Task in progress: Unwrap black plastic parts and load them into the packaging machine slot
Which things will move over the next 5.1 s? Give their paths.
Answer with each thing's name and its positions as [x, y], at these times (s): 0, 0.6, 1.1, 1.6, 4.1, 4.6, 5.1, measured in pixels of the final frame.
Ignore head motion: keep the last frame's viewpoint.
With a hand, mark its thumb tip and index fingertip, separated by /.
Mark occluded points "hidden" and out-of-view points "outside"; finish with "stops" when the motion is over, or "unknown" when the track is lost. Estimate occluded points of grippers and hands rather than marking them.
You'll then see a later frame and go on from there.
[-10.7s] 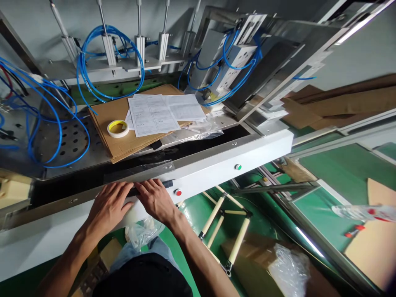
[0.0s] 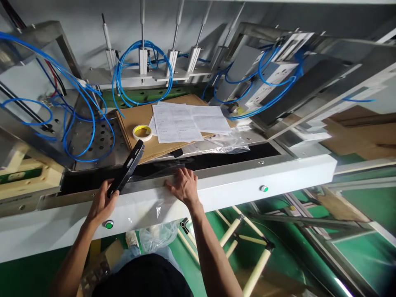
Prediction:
long black plastic part: [126, 168] [137, 177] [138, 172] [138, 173] hidden hidden outside
left hand: [116, 189]/[115, 182] [125, 198]/[125, 189] [127, 191]/[127, 183] [127, 192]/[127, 184] unknown
right hand: [165, 179]/[171, 172] [183, 174]/[180, 171] [159, 186]/[159, 174] [167, 166]/[168, 163] unknown

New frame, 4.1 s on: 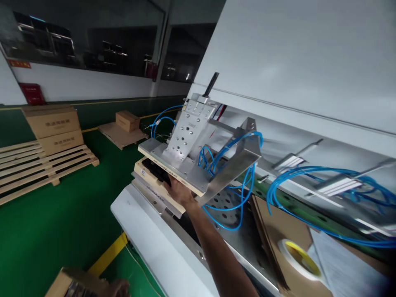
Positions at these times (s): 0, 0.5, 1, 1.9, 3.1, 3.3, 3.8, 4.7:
long black plastic part: hidden hidden [161, 175] [156, 184] [156, 184] [156, 184] hidden hidden

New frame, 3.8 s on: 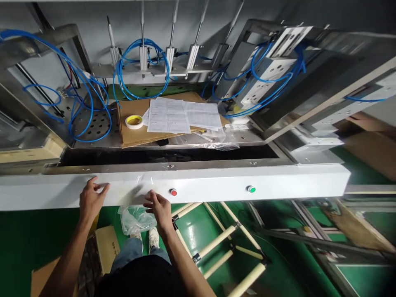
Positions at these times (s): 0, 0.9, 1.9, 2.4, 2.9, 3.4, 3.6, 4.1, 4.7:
clear plastic film: [127, 190] [126, 191] [140, 182] [147, 177] [147, 178] [142, 174] [142, 176] [140, 178] [137, 179]
left hand: [108, 183]/[98, 176] [101, 184]/[91, 181] [145, 174]/[147, 161] [146, 175]/[149, 162] [147, 176]/[149, 162] [148, 179]/[148, 160] [143, 172]/[146, 159] [123, 156]/[124, 161] [115, 157]/[116, 157]
right hand: [149, 188]/[146, 193] [157, 183]/[155, 187] [160, 194]/[155, 202] [163, 155]/[162, 159] [165, 152]/[165, 154] [146, 180]/[152, 160] [147, 187]/[156, 161] [147, 187]/[155, 159] [153, 169]/[160, 155]

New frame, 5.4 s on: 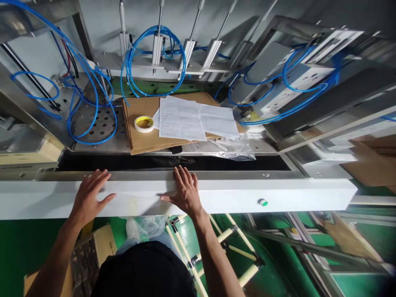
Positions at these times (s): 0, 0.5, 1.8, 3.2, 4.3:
clear plastic film: [139, 194] [143, 194] [141, 194] [138, 183] hidden
left hand: [113, 190]/[112, 173] [117, 189]/[117, 172] [111, 198]/[111, 171] [86, 258]/[94, 254] outside
right hand: [162, 191]/[175, 166] [166, 196]/[174, 175] [165, 195]/[173, 171] unknown

